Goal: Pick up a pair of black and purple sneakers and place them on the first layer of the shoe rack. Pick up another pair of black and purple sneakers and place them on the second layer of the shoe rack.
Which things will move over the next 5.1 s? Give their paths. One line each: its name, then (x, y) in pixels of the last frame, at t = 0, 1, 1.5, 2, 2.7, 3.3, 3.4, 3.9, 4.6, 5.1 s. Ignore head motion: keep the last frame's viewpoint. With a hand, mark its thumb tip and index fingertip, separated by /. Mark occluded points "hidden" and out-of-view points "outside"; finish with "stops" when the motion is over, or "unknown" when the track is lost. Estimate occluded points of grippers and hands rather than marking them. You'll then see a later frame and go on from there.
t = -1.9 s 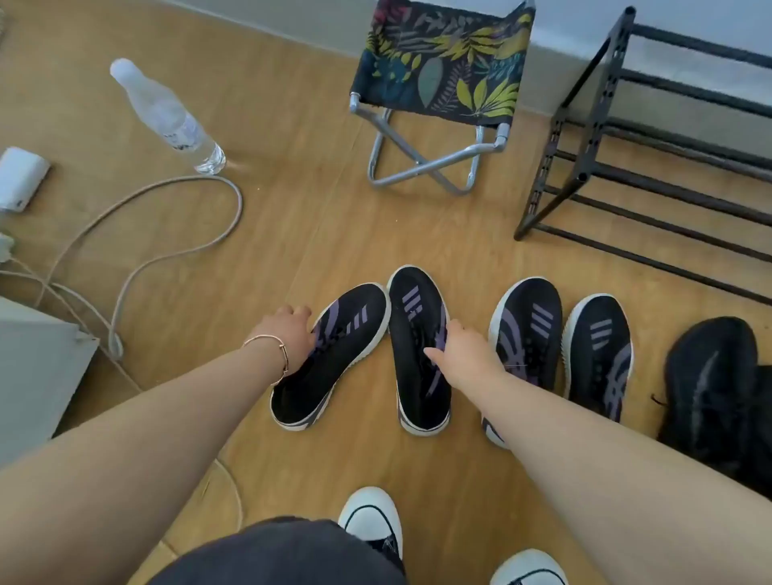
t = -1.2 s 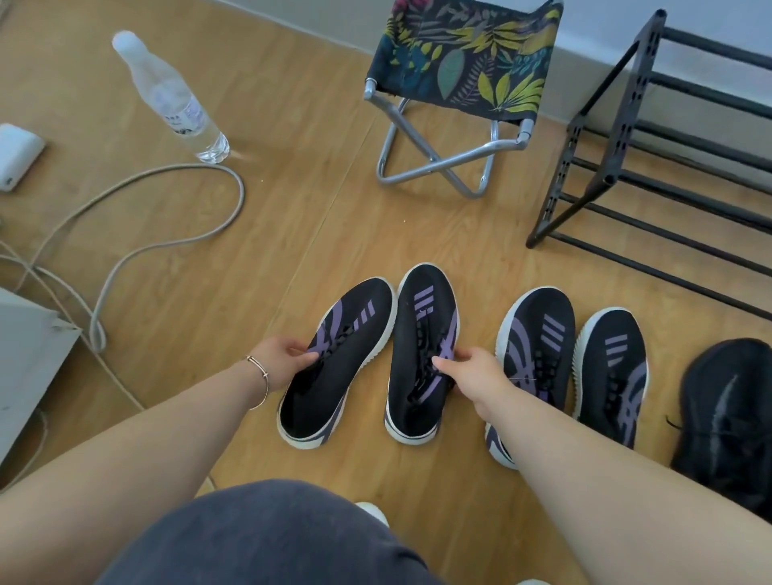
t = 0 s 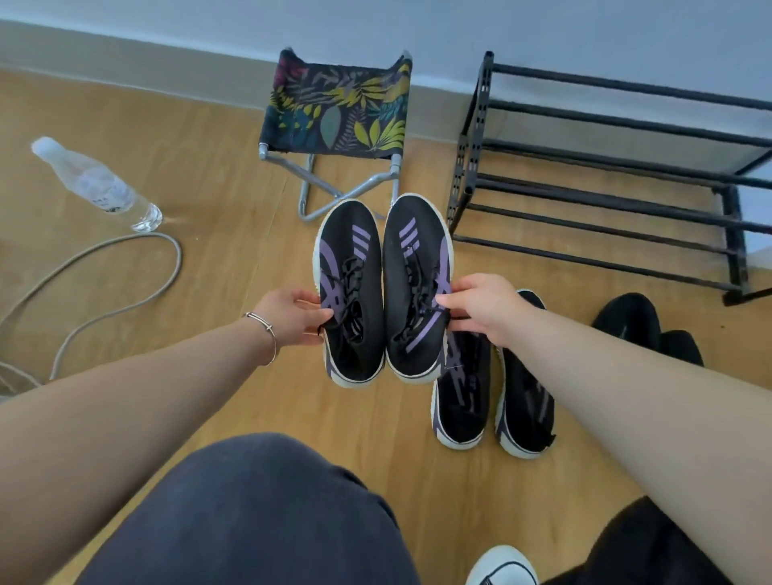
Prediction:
black and purple sneaker: (350, 293) (525, 280) (520, 268) (530, 264) (547, 218) (550, 197) (553, 194) (568, 175) (612, 179) (612, 179)
black and purple sneaker: (417, 287) (588, 290) (585, 280) (593, 278) (602, 230) (606, 207) (604, 205) (616, 187) (675, 189) (675, 189)
left hand: (332, 313)/(322, 306) (471, 290)/(462, 286) (466, 268)/(459, 263) (469, 321)/(446, 313) (479, 271)/(464, 261) (480, 273)/(464, 255) (482, 270)/(465, 252) (500, 260)/(475, 235) (493, 283)/(481, 252) (453, 345)/(429, 332)
right hand: (436, 303)/(442, 293) (583, 301)/(578, 296) (571, 288)/(565, 283) (553, 338)/(555, 337) (566, 286)/(571, 287) (558, 289)/(571, 273) (559, 289)/(570, 270) (547, 274)/(567, 250) (544, 288)/(550, 259) (542, 363)/(554, 344)

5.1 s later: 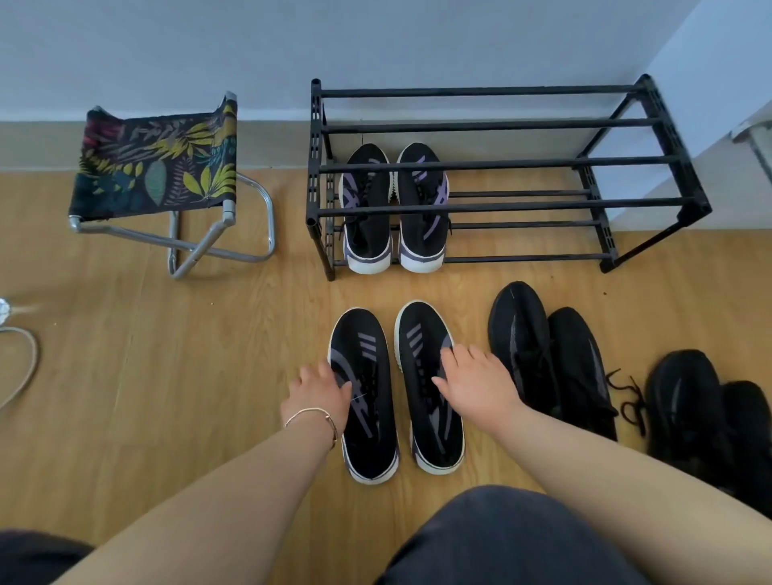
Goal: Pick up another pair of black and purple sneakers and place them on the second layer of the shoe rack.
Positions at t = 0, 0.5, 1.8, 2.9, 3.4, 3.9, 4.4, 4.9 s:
black and purple sneaker: (364, 394) (369, 393) (359, 225) (360, 178) (356, 146) (355, 138) (348, 138) (348, 138)
black and purple sneaker: (428, 386) (429, 387) (445, 230) (436, 176) (428, 146) (424, 138) stops
left hand: (346, 379)/(324, 370) (357, 409)/(337, 406) (334, 247)/(335, 245) (374, 243)/(328, 193) (370, 193)/(345, 164) (365, 182)/(323, 142) (402, 167)/(377, 86) (586, 207)/(590, 128)
right hand: (436, 375)/(449, 351) (449, 390)/(461, 385) (468, 244)/(469, 250) (422, 262)/(457, 198) (421, 210)/(445, 161) (421, 188)/(459, 141) (491, 210)/(540, 127) (715, 274)/(768, 205)

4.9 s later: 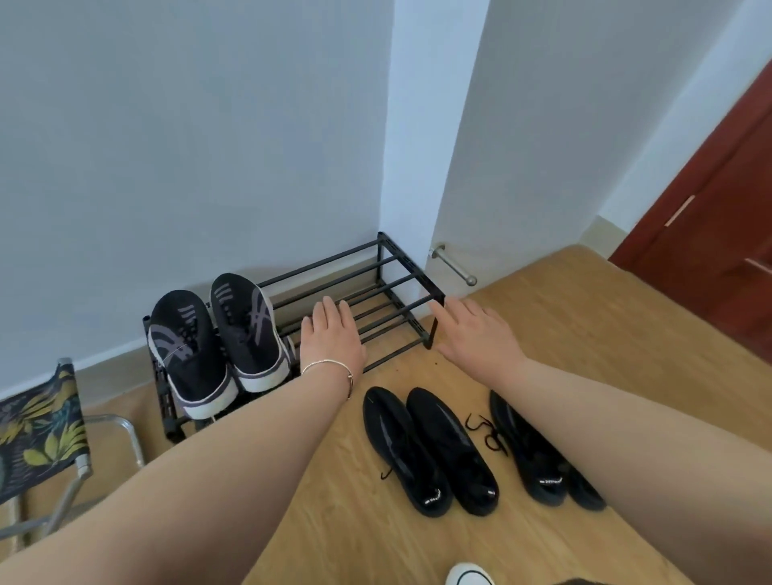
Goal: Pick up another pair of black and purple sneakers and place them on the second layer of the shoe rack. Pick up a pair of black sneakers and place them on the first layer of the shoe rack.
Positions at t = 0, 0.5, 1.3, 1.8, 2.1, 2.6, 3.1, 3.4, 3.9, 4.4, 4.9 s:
all-black sneaker: (405, 451) (405, 451) (407, 447) (390, 432) (367, 399) (365, 385) (364, 387) (365, 386) (353, 352) (346, 343) (343, 336)
all-black sneaker: (452, 450) (452, 450) (450, 448) (440, 424) (415, 386) (401, 370) (401, 372) (401, 369) (388, 337) (383, 330) (377, 321)
left hand: (359, 339)/(338, 297) (392, 424)/(366, 402) (400, 451)/(387, 464) (382, 438)/(372, 444) (358, 401)/(350, 406) (353, 393)/(355, 393) (378, 423)/(362, 430) (375, 418)/(370, 429) (359, 375)/(360, 381) (358, 377)/(346, 374) (363, 376)/(352, 365)
right hand: (436, 348)/(437, 304) (471, 411)/(475, 380) (459, 435)/(470, 434) (452, 413)/(455, 418) (425, 373)/(428, 378) (414, 365)/(415, 367) (425, 406)/(429, 403) (425, 396)/(431, 398) (407, 353)/(414, 358) (413, 350)/(416, 355) (407, 357)/(407, 344)

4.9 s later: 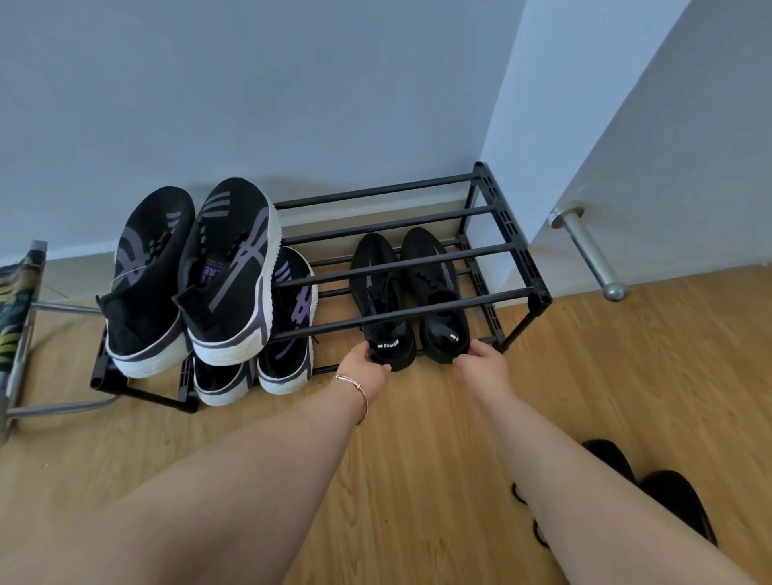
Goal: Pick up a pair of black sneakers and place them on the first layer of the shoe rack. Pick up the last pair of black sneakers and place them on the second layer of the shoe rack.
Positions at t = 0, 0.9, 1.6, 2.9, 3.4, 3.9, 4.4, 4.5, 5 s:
all-black sneaker: (381, 300) (376, 280) stops
all-black sneaker: (434, 294) (430, 276) stops
all-black sneaker: (608, 460) (608, 460) (608, 460) (602, 551) (598, 546) (541, 500) (460, 426) (445, 399) (415, 289)
all-black sneaker: (678, 503) (678, 503) (678, 503) (623, 558) (617, 556) (574, 495) (505, 401) (492, 373) (469, 278)
left hand: (387, 367)/(379, 344) (386, 364)/(365, 327) (389, 411)/(367, 317) (615, 559)/(569, 533) (601, 549)/(569, 534) (536, 505)/(519, 499) (448, 439)/(431, 435) (433, 415)/(414, 413) (400, 296)/(393, 320)
right hand: (457, 362)/(467, 340) (436, 364)/(461, 325) (503, 493)/(525, 377) outside outside (647, 541)/(660, 552) (589, 454)/(594, 443) (580, 421)/(584, 412) (549, 303)/(561, 325)

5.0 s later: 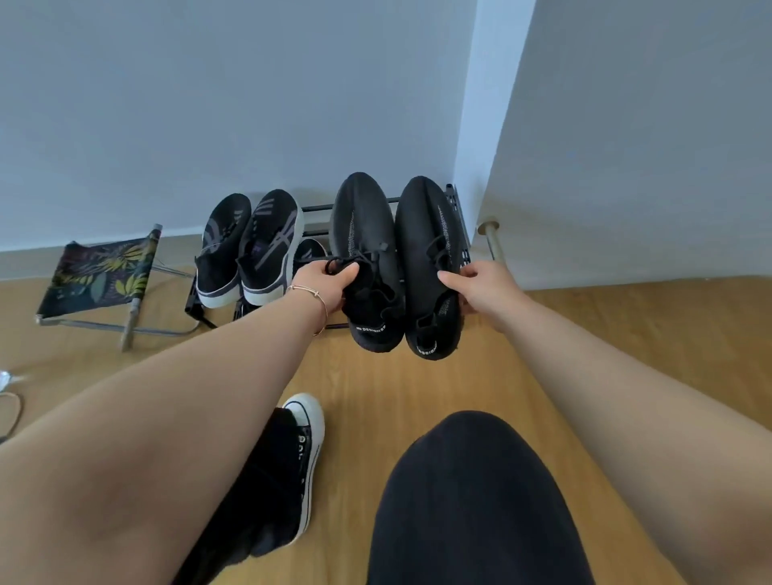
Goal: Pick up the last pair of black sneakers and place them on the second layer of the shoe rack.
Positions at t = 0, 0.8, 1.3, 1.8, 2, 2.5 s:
all-black sneaker: (367, 262) (352, 234) (353, 238) (347, 233) (344, 231) (343, 226)
all-black sneaker: (431, 267) (401, 238) (399, 241) (396, 237) (391, 227) (390, 219)
left hand: (357, 264)/(351, 278) (355, 240)/(352, 251) (349, 247)/(338, 260) (355, 266)/(358, 269) (351, 268)/(352, 266) (347, 262)/(350, 265)
right hand: (438, 274)/(449, 289) (419, 242)/(428, 258) (425, 255)/(441, 253) (430, 270)/(433, 252) (429, 254)/(434, 239) (427, 251)/(432, 240)

